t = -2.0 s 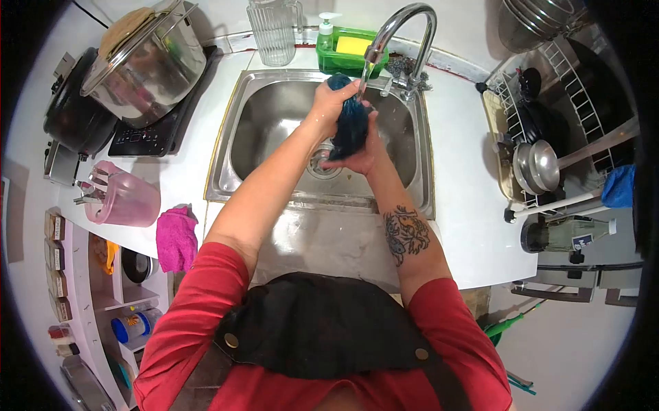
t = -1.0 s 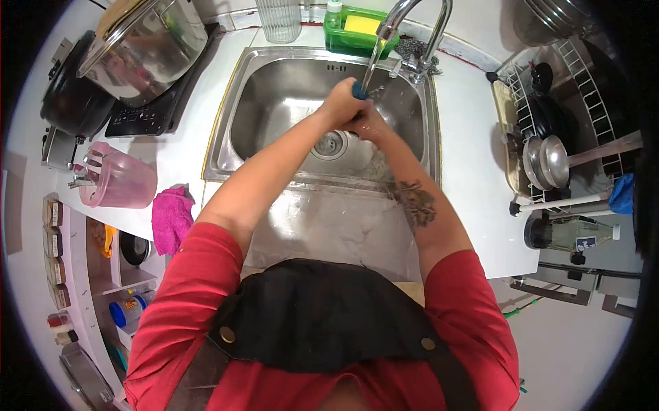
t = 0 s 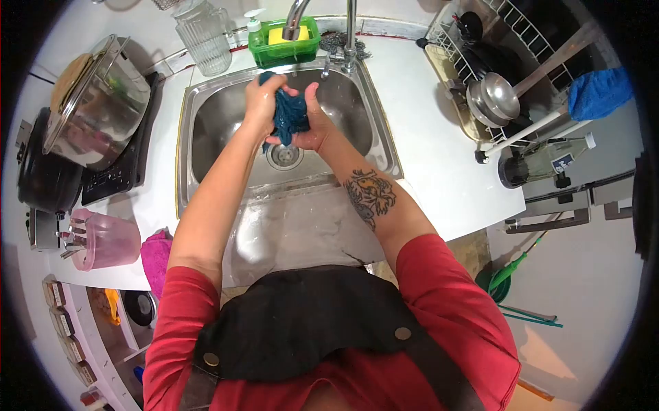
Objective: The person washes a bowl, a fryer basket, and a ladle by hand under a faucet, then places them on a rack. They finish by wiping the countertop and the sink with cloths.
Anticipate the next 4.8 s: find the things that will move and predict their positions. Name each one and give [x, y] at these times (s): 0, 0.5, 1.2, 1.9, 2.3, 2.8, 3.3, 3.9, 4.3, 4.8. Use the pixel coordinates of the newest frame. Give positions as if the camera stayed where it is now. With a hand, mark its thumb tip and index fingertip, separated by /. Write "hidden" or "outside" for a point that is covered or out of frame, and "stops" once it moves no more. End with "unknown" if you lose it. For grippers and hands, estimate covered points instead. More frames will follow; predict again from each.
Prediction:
dark teal cloth: [287, 111] [261, 97] [268, 107] [435, 205] [416, 133] [386, 67] [391, 137] [406, 162] [372, 106] [353, 175]
left hand: [284, 71]/[283, 76] [273, 63]/[270, 63] [268, 97]/[263, 91] [432, 175]/[412, 152] [387, 64]/[385, 57] [360, 44]/[355, 44] [357, 47]/[352, 43] [309, 120]/[311, 108] [216, 246]/[213, 229] [221, 280]/[223, 265]
right hand: [316, 80]/[279, 89] [240, 118]/[245, 113] [254, 136]/[267, 119] [458, 171]/[487, 177] [404, 111]/[429, 99] [373, 53]/[370, 40] [377, 135]/[366, 120] [402, 139]/[404, 121] [359, 93]/[359, 75] [371, 139]/[360, 148]

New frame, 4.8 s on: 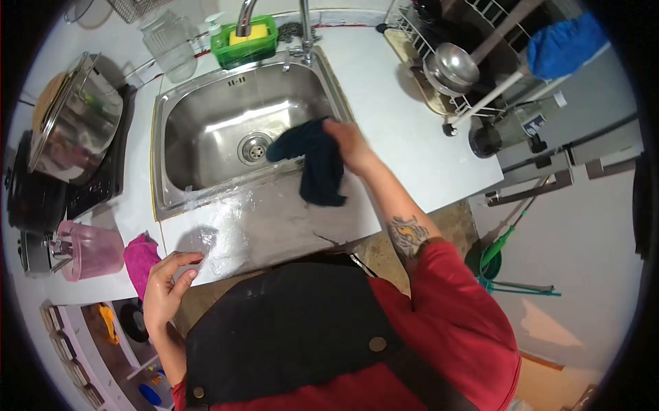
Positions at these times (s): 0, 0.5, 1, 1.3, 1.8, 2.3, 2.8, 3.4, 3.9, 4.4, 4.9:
dark teal cloth: [315, 156] [384, 175] [387, 159] [316, 90] [292, 105] [261, 85] [264, 77] [180, 113] [214, 106] [207, 116] [190, 104]
left hand: [195, 269]/[195, 254] [234, 249]/[238, 235] [255, 155]/[255, 147] [285, 105]/[282, 110] [297, 62]/[291, 64] [307, 71]/[290, 63] [321, 85]/[312, 87] [178, 119]/[174, 114] [203, 102]/[202, 94] [197, 82]/[198, 87] [187, 70]/[191, 78]
right hand: [328, 119]/[319, 130] [373, 156]/[392, 133] [378, 140]/[389, 114] [318, 62]/[322, 52] [294, 80]/[301, 77] [244, 80]/[248, 65] [245, 68]/[257, 54] [179, 113]/[176, 107] [271, 76]/[280, 70] [240, 78]/[236, 106] [179, 115]/[186, 114]

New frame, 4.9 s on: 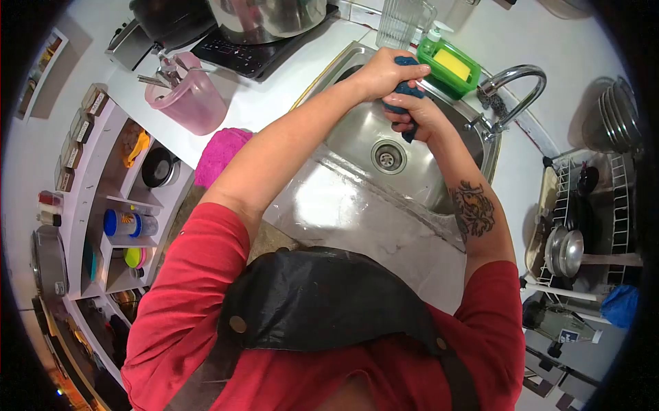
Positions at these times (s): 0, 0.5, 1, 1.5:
dark teal cloth: [406, 95] [374, 115] [359, 122] [297, 125]
left hand: [431, 70]/[424, 77] [382, 92]/[375, 102] [363, 96]/[353, 101] [284, 156]/[264, 100]
right hand: [389, 92]/[393, 96] [353, 134]/[361, 131] [342, 139]/[352, 129] [310, 40]/[312, 39]

